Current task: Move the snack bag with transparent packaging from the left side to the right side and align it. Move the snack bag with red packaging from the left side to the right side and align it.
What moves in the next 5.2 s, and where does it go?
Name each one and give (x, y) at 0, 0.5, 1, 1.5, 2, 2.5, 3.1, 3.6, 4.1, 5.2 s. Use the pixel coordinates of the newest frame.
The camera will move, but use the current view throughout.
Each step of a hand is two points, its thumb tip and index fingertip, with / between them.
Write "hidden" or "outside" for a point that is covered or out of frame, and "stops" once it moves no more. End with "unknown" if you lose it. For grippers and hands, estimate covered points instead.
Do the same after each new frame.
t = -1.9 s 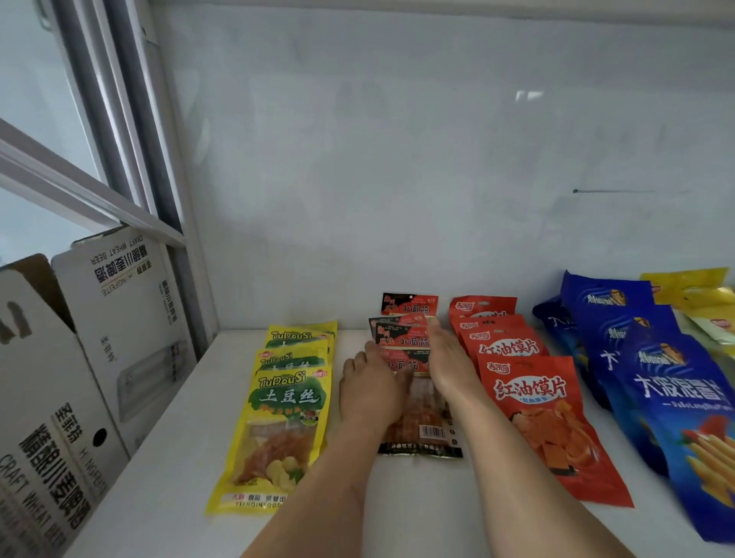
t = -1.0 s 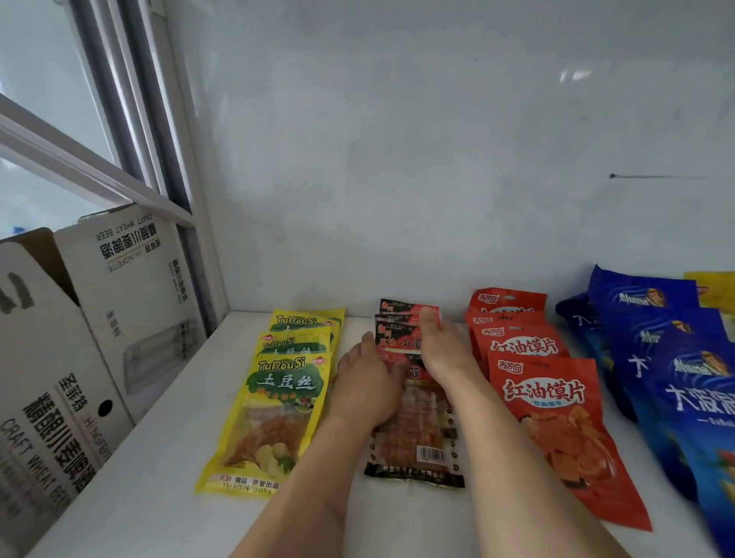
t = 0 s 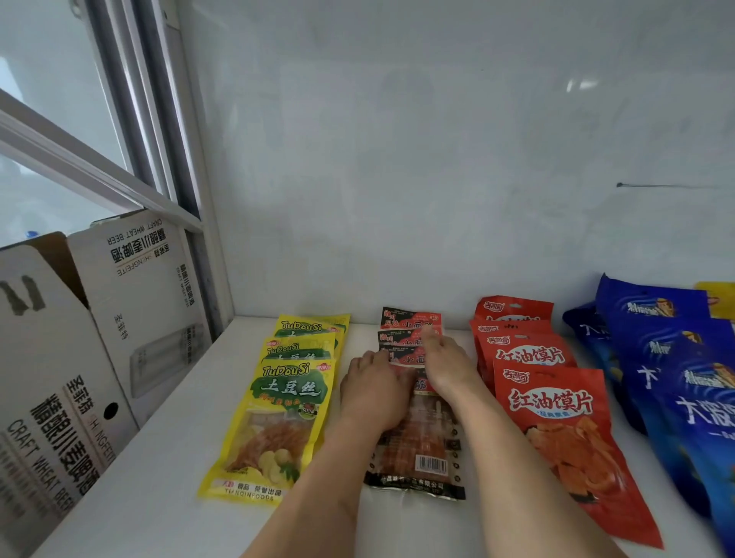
stack of red snack bags: (551, 412) (551, 412) (551, 412) (551, 412) (556, 423) (546, 417) (537, 424) (545, 433) (547, 421) (544, 422)
left hand: (407, 364)/(391, 359) (410, 364)/(391, 335) (436, 408)/(414, 374) (441, 404)/(416, 371) (535, 380)/(487, 352) (536, 364)/(508, 353) (521, 319)/(506, 345) (531, 358)/(497, 329) (615, 474)/(560, 396) (582, 437)/(532, 373)
right hand: (425, 321)/(421, 345) (414, 313)/(422, 302) (409, 342)/(406, 345) (447, 325)/(437, 325) (560, 368)/(577, 351) (553, 360)/(581, 348) (545, 346)/(545, 345) (530, 314)/(541, 303) (501, 307)/(499, 339) (545, 325)/(557, 329)

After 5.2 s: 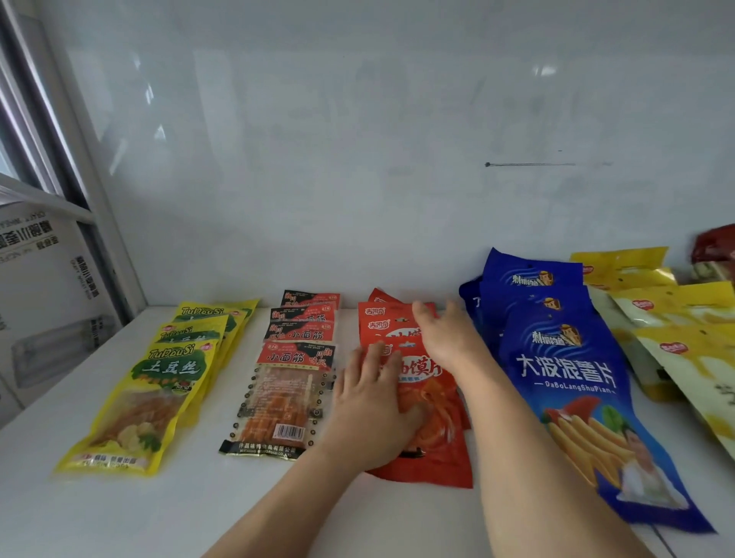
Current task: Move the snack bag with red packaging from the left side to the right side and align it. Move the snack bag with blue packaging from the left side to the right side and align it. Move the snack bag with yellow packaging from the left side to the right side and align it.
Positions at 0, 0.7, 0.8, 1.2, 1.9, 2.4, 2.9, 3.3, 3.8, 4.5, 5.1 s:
stack of blue chip bags: (565, 377) (565, 377) (565, 377) (565, 377) (556, 390) (578, 387) (563, 384) (550, 388) (552, 389) (538, 385) (576, 384)
left hand: (428, 393)/(399, 341) (426, 390)/(380, 343) (424, 388)/(381, 339) (488, 375)/(446, 330) (533, 326)/(483, 322) (612, 377)/(552, 331) (626, 397)/(554, 346) (593, 396)/(547, 353) (573, 369)/(524, 330) (569, 369)/(506, 337) (652, 366)/(592, 322)
right hand: (414, 297)/(440, 301) (426, 321)/(446, 311) (433, 318)/(445, 308) (553, 305)/(548, 300) (568, 327)/(594, 324) (526, 266)/(543, 244) (496, 266)/(489, 279) (484, 281)/(479, 298) (559, 297)/(573, 284) (551, 329)/(555, 332) (645, 324)/(642, 310)

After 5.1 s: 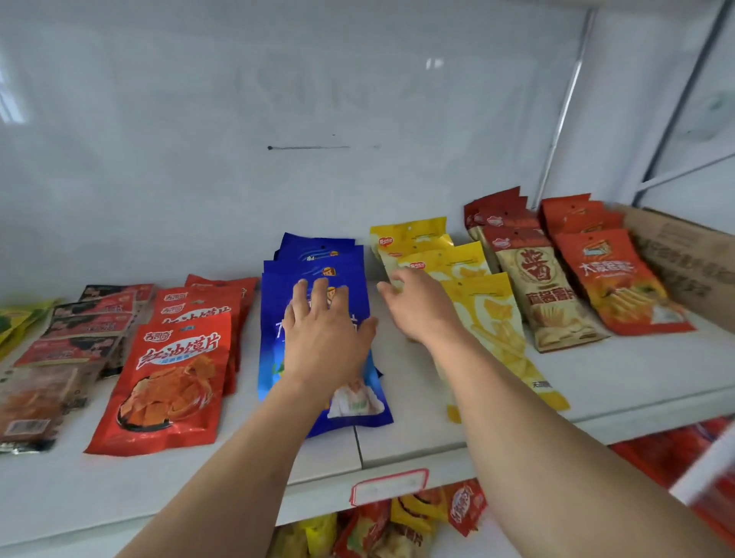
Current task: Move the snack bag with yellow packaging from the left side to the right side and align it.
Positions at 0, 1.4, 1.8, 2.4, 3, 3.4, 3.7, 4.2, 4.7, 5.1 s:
stack of yellow cheese crisp bags: (477, 313) (455, 313) (449, 314) (472, 319) (457, 316) (459, 311) (456, 313) (465, 318) (455, 322) (452, 319)
left hand: (373, 313)/(343, 282) (443, 281)/(438, 284) (438, 289)/(413, 291) (492, 303)/(449, 274) (509, 350)/(469, 340) (514, 330)/(479, 291) (509, 333)/(473, 302) (464, 288)/(422, 259) (441, 281)/(410, 281) (437, 279)/(415, 280)
right hand: (382, 280)/(393, 269) (464, 276)/(476, 275) (459, 285)/(472, 282) (446, 255)/(463, 235) (417, 250)/(418, 242) (413, 248)/(412, 238) (410, 253)/(404, 251) (447, 233)/(449, 219) (457, 247)/(481, 237) (450, 258)/(449, 256)

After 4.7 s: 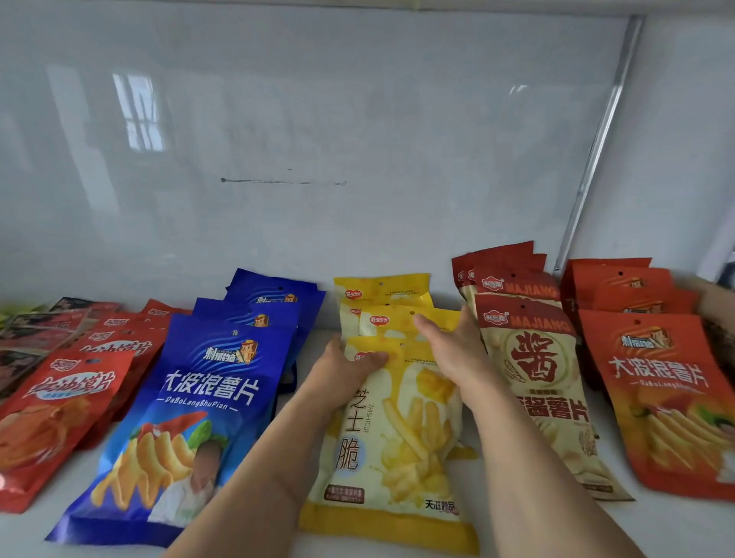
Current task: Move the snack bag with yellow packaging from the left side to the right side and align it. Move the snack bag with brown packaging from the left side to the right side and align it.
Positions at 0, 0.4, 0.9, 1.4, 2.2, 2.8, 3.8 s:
stack of yellow cheese crisp bags: (396, 408) (391, 405) (386, 406) (386, 409) (373, 407) stops
stack of brown and cream chip bags: (534, 368) (534, 368) (534, 368) (534, 368) (552, 369) (563, 398) (544, 404)
left hand: (387, 351)/(359, 343) (382, 348)/(365, 343) (377, 345)/(346, 330) (469, 333)/(430, 293) (542, 341)/(504, 340) (556, 343)/(481, 330) (590, 411)/(539, 363)
right hand: (419, 310)/(467, 300) (396, 325)/(418, 318) (399, 340)/(419, 327) (510, 316)/(512, 304) (535, 324)/(525, 333) (552, 317)/(578, 309) (491, 311)/(487, 306)

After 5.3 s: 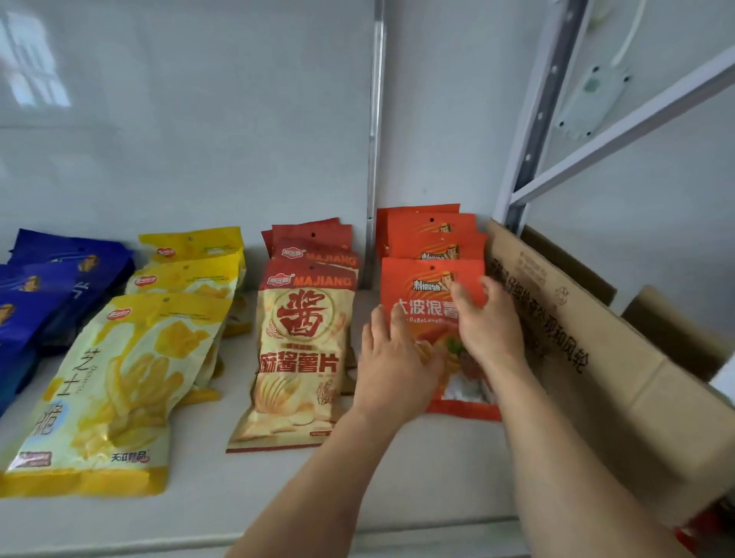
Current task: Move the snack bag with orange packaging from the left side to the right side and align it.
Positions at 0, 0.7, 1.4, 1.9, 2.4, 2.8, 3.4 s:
stack of orange chip bags: (436, 316) (433, 323) (435, 343) (437, 343) (434, 341) (431, 343) (439, 339)
left hand: (439, 340)/(393, 297) (432, 304)/(388, 295) (429, 304)/(390, 302) (483, 359)/(448, 315) (478, 367)/(446, 322) (475, 371)/(443, 322) (463, 340)/(427, 295)
right hand: (455, 278)/(475, 275) (451, 261)/(471, 283) (446, 277)/(466, 297) (423, 253)/(440, 234) (418, 262)/(430, 257) (418, 263)/(428, 264) (443, 219)/(460, 211)

